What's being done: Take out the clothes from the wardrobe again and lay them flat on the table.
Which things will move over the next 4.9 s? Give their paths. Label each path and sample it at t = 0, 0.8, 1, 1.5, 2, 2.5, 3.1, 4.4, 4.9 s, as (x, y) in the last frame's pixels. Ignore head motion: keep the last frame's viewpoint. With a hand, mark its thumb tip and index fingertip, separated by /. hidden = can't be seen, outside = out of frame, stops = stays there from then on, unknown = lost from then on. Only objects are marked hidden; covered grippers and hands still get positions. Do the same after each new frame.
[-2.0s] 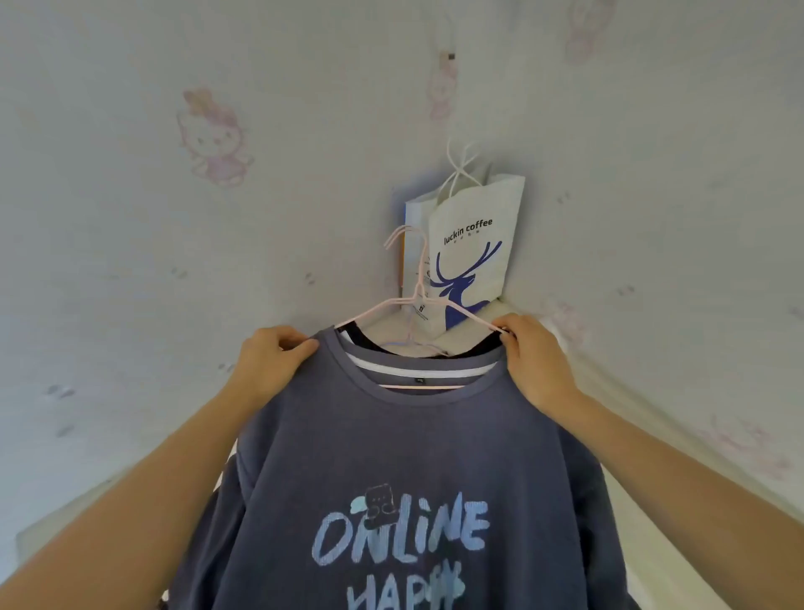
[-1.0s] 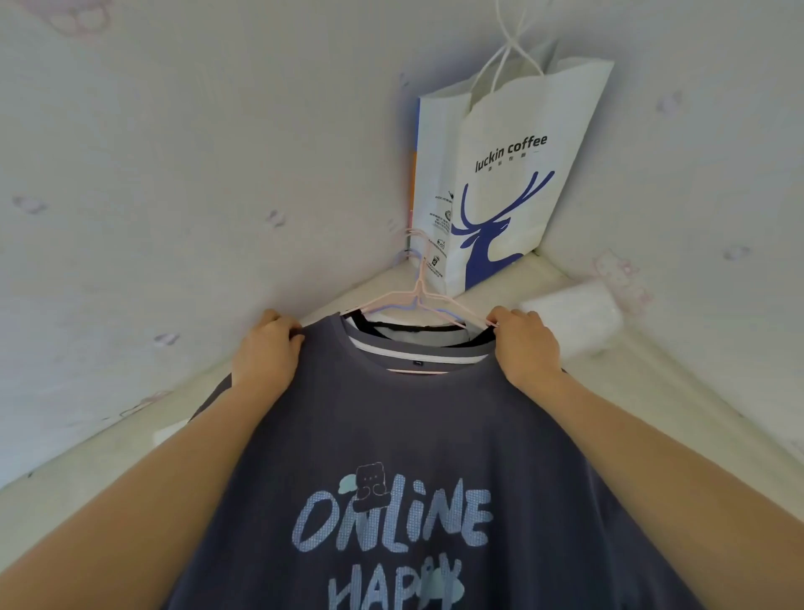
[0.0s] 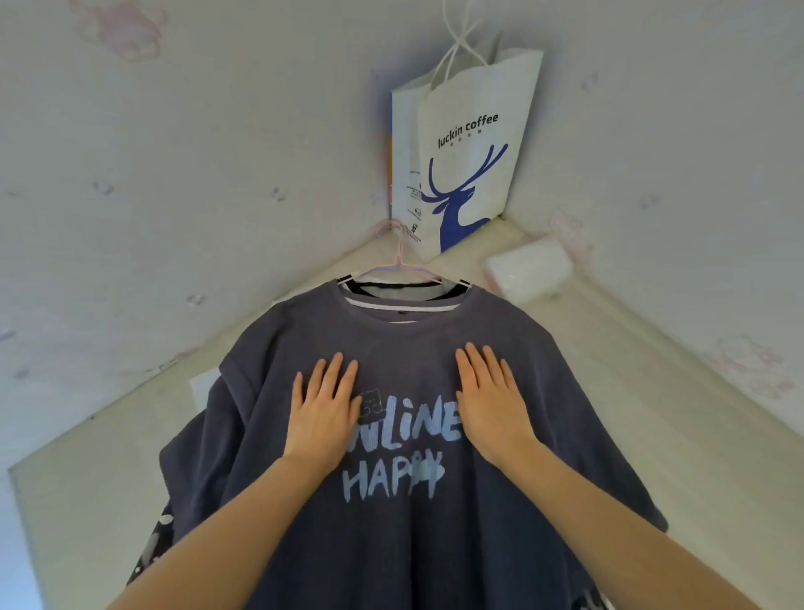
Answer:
left hand: (355, 395)/(348, 365) outside outside outside unknown
right hand: (459, 391)/(465, 348) outside outside outside unknown

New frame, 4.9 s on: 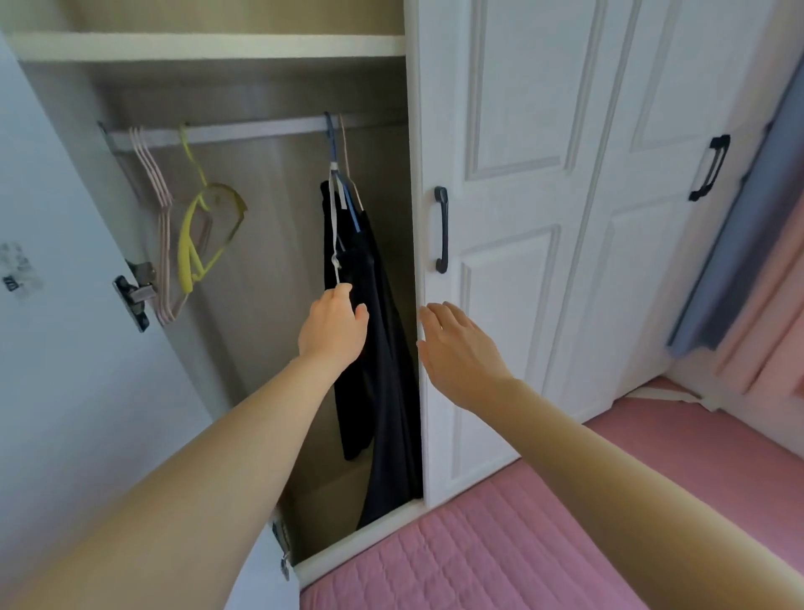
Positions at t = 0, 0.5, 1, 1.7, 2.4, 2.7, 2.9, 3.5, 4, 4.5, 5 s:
black drawstring pants on blue hanger: (377, 365) (373, 355) (359, 360) (329, 360) (319, 346) (327, 335) (326, 332) (362, 394) (346, 504) outside hidden
black top on pink hanger: (396, 352) (396, 352) (396, 352) (366, 347) (362, 326) (369, 320) (373, 318) (403, 381) (427, 460) outside hidden
left hand: (360, 300)/(347, 281) (369, 226)/(348, 228) (341, 227)/(333, 215) (317, 205)/(321, 201) (297, 190)/(305, 185) (295, 173)/(298, 168) (295, 167)/(300, 163) (320, 211)/(320, 200) (314, 174)/(326, 178) unknown
right hand: (419, 339)/(424, 316) (380, 277)/(380, 250) (362, 247)/(377, 231) (342, 239)/(346, 220) (345, 213)/(336, 207) (338, 200)/(326, 190) (344, 199)/(334, 189) (369, 271)/(354, 255) (399, 297)/(363, 279) unknown

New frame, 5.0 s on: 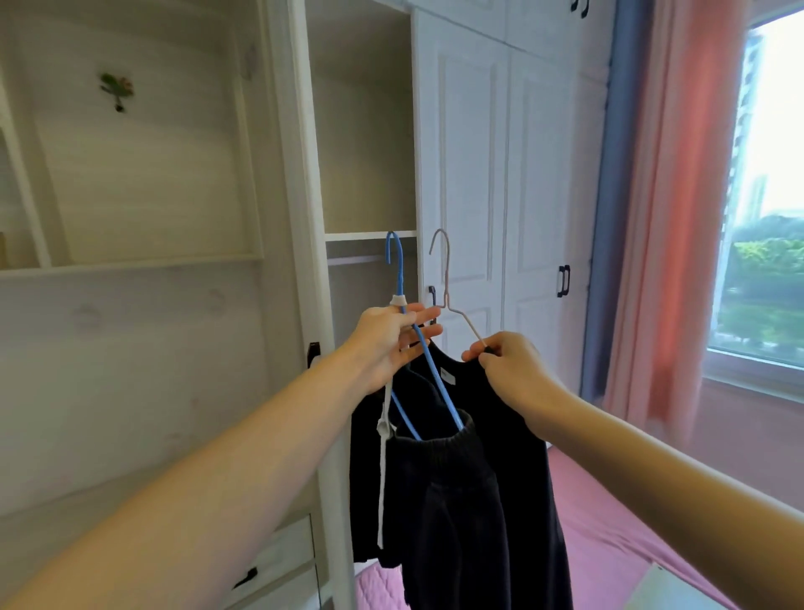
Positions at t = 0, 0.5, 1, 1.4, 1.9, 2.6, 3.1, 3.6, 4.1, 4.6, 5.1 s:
black drawstring pants on blue hanger: (446, 528) (450, 601) outside outside outside outside outside outside outside outside outside
black top on pink hanger: (518, 484) (587, 569) outside outside outside hidden outside outside outside outside outside
left hand: (417, 319)/(426, 314) (441, 358)/(450, 351) (506, 474)/(505, 457) (433, 531)/(434, 506) outside unknown
right hand: (492, 364)/(466, 364) (542, 420)/(512, 424) (655, 512)/(632, 531) (631, 555)/(620, 602) outside unknown

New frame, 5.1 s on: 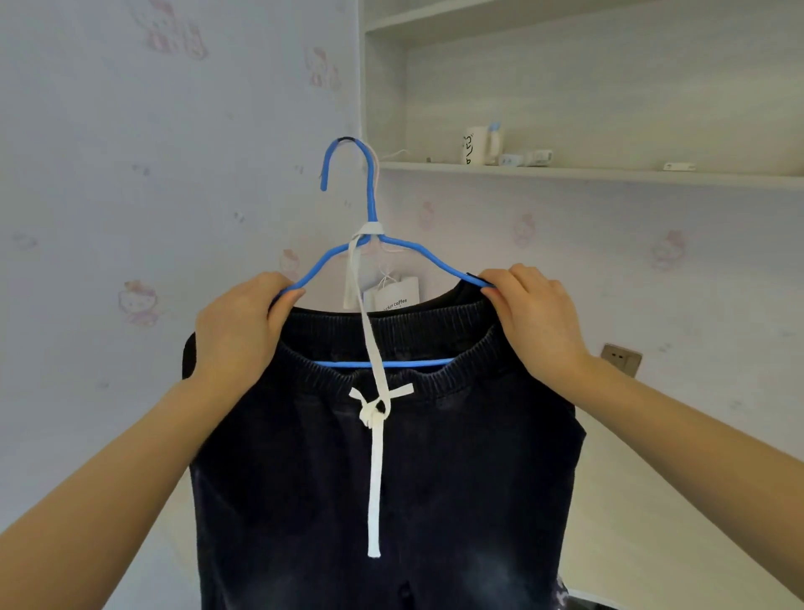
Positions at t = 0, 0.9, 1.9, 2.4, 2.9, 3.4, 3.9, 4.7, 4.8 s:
black drawstring pants on blue hanger: (383, 491) (389, 399) (387, 475) (379, 477) (383, 483) (377, 521) stops
black top on pink hanger: (452, 299) (424, 290) (406, 386) (398, 389) (396, 390) (527, 540) stops
left hand: (294, 289)/(286, 296) (350, 280)/(339, 291) (343, 380)/(339, 387) (337, 379)/(332, 384) (336, 383)/(331, 381) (354, 416)/(346, 401) (363, 492)/(360, 482) (417, 570)/(427, 554) (443, 593)/(454, 579)
right hand: (488, 287)/(484, 278) (444, 281)/(443, 279) (415, 368)/(416, 371) (408, 370)/(408, 376) (411, 375)/(410, 371) (414, 411)/(417, 399) (418, 498)/(425, 477) outside/(478, 595) outside

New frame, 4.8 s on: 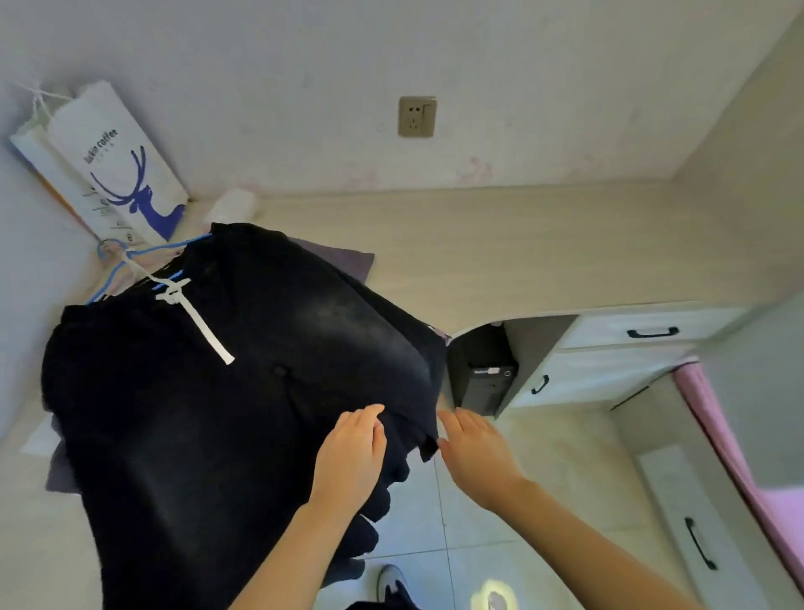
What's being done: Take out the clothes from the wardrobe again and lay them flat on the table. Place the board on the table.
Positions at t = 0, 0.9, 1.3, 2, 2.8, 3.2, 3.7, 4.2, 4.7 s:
left hand: (381, 422)/(382, 403) outside outside outside outside outside outside outside outside
right hand: (438, 435)/(437, 409) outside outside outside outside outside outside outside outside

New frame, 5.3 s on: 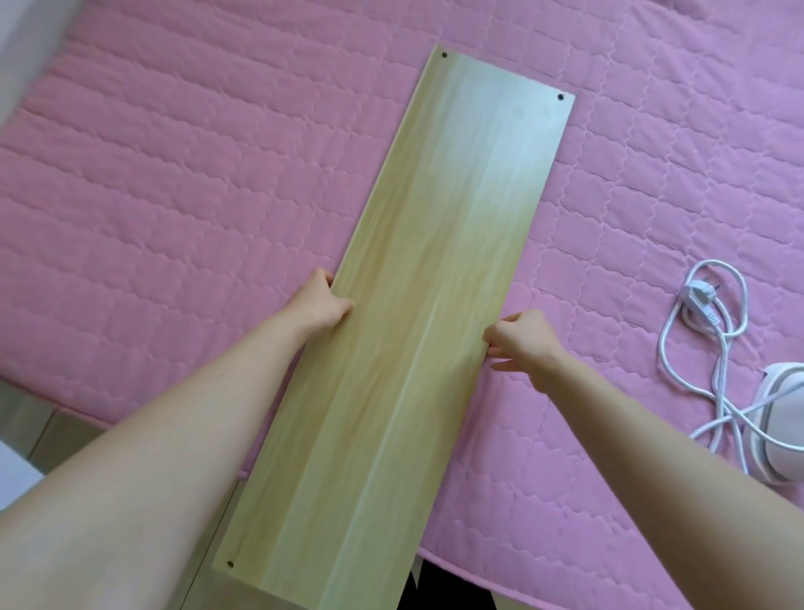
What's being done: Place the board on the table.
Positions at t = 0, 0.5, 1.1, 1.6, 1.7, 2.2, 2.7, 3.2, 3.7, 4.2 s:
long wooden board: (408, 327) (348, 419) (354, 419) (380, 473) (386, 477) outside hidden hidden hidden hidden
left hand: (352, 305)/(335, 286) (292, 393)/(257, 373) (280, 453)/(271, 424) (327, 537)/(333, 482) (326, 553)/(339, 504) outside unknown
right hand: (494, 342)/(484, 345) (417, 463)/(411, 471) (387, 395)/(327, 342) (409, 425)/(388, 433) (422, 431)/(400, 444) outside unknown

